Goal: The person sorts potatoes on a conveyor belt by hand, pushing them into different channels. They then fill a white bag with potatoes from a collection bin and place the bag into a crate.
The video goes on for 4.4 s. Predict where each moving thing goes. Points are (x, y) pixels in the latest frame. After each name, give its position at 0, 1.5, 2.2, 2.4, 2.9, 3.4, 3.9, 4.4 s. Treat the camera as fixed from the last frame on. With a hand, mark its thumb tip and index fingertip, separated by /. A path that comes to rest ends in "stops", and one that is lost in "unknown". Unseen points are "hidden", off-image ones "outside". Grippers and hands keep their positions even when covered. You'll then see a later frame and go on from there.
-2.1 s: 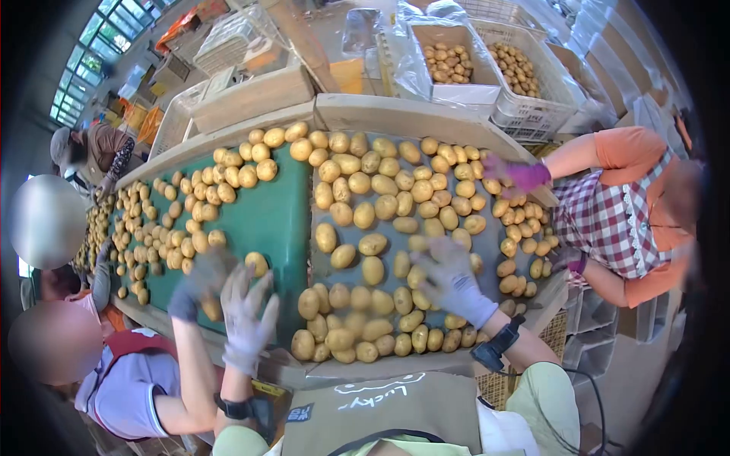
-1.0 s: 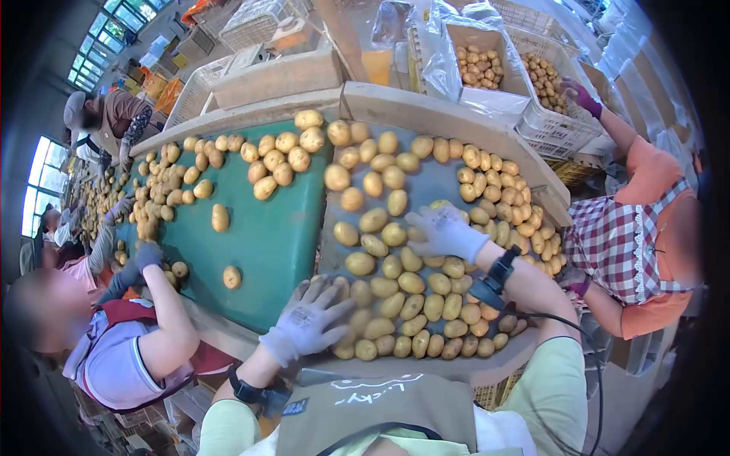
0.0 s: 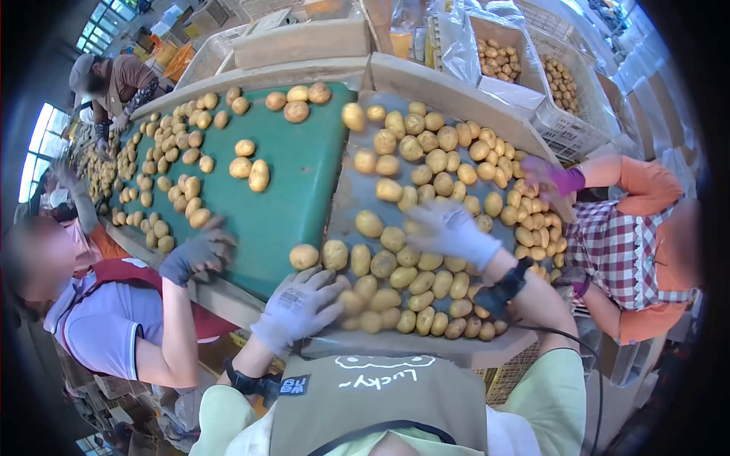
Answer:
white-lined box of potatoes: hidden hidden hidden hidden (566, 259) (566, 259) (562, 257) (543, 289)
left hand: (339, 305)/(343, 283) (250, 313)/(249, 288) (263, 311)/(254, 293) (262, 310)/(256, 295) (279, 300)/(282, 276) (453, 344)/(453, 330) (522, 326)/(527, 316) (503, 320)/(502, 316)
right hand: (411, 232)/(414, 215) (503, 97)/(512, 76) (497, 322)/(503, 296) (513, 318)/(518, 298) (540, 306)/(540, 303) (561, 335)/(562, 327) (562, 277)/(567, 277) (547, 278)/(546, 277)

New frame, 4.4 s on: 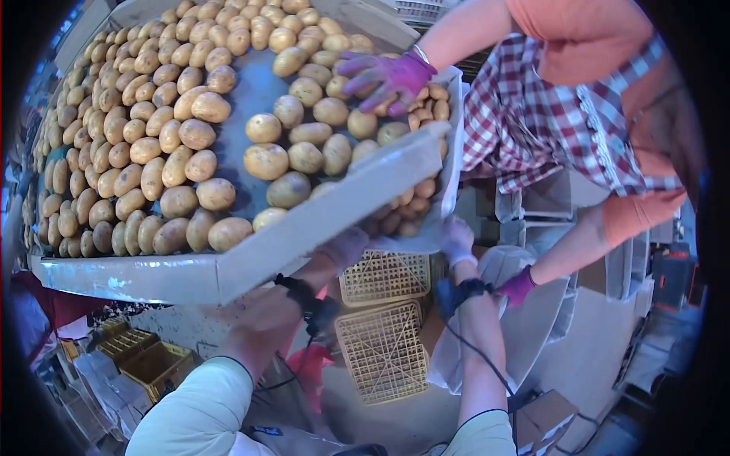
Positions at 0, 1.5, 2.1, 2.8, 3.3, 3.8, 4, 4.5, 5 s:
white-lined box of potatoes: (413, 188) (389, 374) stops
handful of potatoes: hidden (389, 386) (474, 396) (494, 336) (494, 336) (494, 336) hidden hidden hidden
handful of potatoes: hidden hidden hidden hidden (377, 368) (410, 398) (505, 352) (496, 336) hidden
left hand: (357, 250)/(356, 246) (418, 399)/(418, 383) (513, 427)/(524, 413) (423, 382)/(418, 363) (419, 389)/(413, 374) (453, 429)/(467, 420) (533, 386)/(542, 375) (397, 354)/(393, 324) (394, 385)/(393, 364)
right hand: (406, 166)/(412, 169) (422, 423)/(412, 410) (502, 427)/(507, 412) (406, 405)/(392, 389) (409, 398)/(410, 389) (441, 426)/(450, 419) (488, 387)/(516, 390) (370, 407)/(369, 395) (391, 386)/(382, 370)

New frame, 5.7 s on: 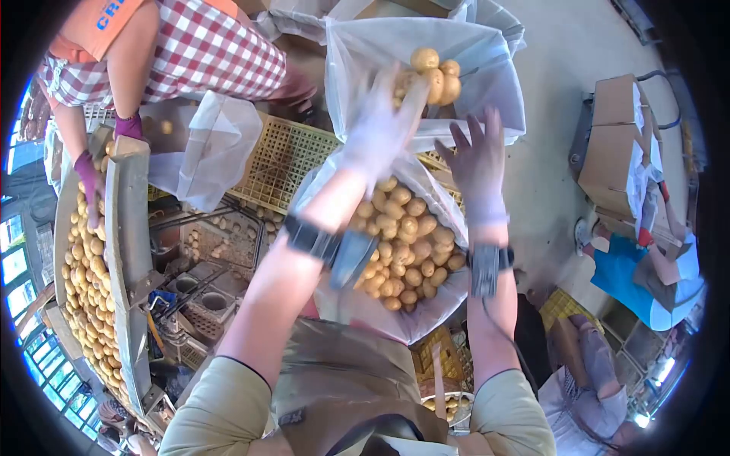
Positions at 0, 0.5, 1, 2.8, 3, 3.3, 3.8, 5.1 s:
handful of potatoes: hidden hidden hidden (381, 248) (382, 252) (389, 263) (442, 99) hidden
left hand: (425, 94)/(411, 74) (364, 190)/(341, 174) (381, 213)/(368, 199) (380, 232)/(363, 217) (391, 235)/(373, 225) (394, 254)/(391, 239) (393, 87)/(378, 56) (128, 398)/(121, 391)
right hand: (469, 122)/(469, 110) (401, 260)/(409, 246) (410, 241)/(406, 235) (394, 262)/(395, 249) (374, 266)/(387, 245) (388, 267)/(402, 245) (483, 131)/(497, 107) (95, 283)/(94, 274)

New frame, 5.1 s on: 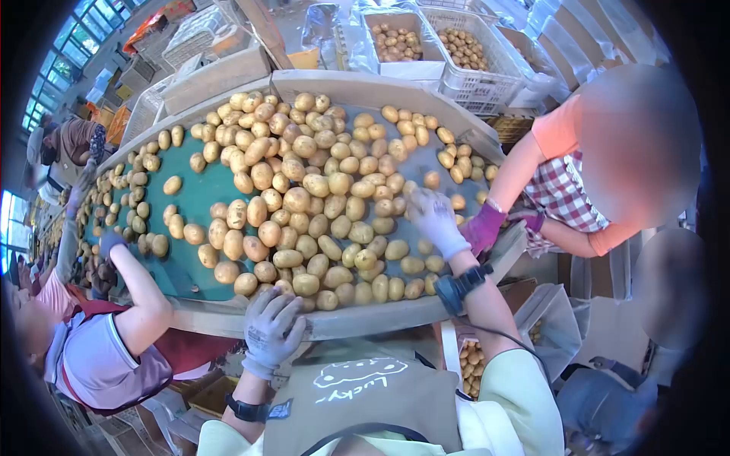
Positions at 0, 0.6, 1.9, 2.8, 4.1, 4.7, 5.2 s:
blemished yellow potato: hidden hidden hidden (338, 203) (362, 220) (358, 240) hidden
left hand: (302, 319)/(300, 303) (284, 314)/(286, 294) (279, 320)/(278, 300) (275, 324)/(276, 310) (348, 224)/(363, 211) (340, 244)/(350, 232) (328, 273)/(337, 248)
right hand: (407, 212)/(403, 198) (395, 119)/(396, 94) (372, 98)/(368, 87) (336, 215)/(332, 198) (358, 234)/(358, 205) (357, 259)/(347, 222) (365, 245)/(354, 213)

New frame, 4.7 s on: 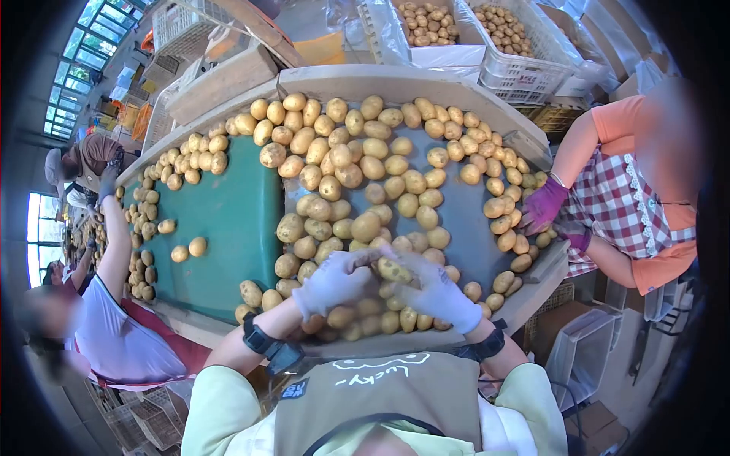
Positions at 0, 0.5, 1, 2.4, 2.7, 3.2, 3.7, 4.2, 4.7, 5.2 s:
left hand: (373, 274)/(386, 257) (361, 299)/(372, 270) (369, 278)/(378, 257) (334, 274)/(338, 246) (338, 310)/(346, 279) (337, 313)/(343, 291) (336, 312)/(342, 290) (332, 311)/(340, 288) (328, 306)/(338, 285) (325, 315)/(334, 297)
right hand: (391, 293)/(382, 250) (402, 266)/(391, 232) (453, 226)/(463, 204) (399, 266)/(383, 230) (416, 284)/(410, 262) (358, 218)/(353, 212) (362, 161)/(355, 142) (372, 189)/(358, 177) (339, 234)/(321, 208) (379, 254)/(368, 240)

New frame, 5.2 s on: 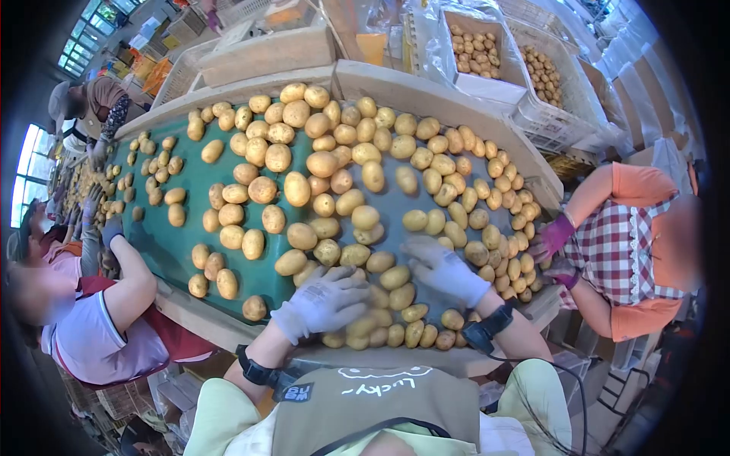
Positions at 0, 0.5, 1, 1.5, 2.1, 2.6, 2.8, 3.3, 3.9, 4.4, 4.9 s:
left hand: (357, 312)/(367, 295) (361, 313)/(371, 296) (334, 275)/(337, 261) (333, 285)/(331, 272) (327, 290)/(327, 280) (314, 299)/(308, 291) (317, 300)/(311, 291) (314, 300)/(311, 294) (323, 308)/(323, 299) (304, 311)/(312, 300) (354, 341)/(374, 322)
right hand: (414, 260)/(406, 246) (440, 283)/(434, 271) (392, 253)/(388, 226) (425, 160)/(426, 127) (450, 187)/(458, 165) (432, 244)/(434, 210) (363, 263)/(369, 231) unknown

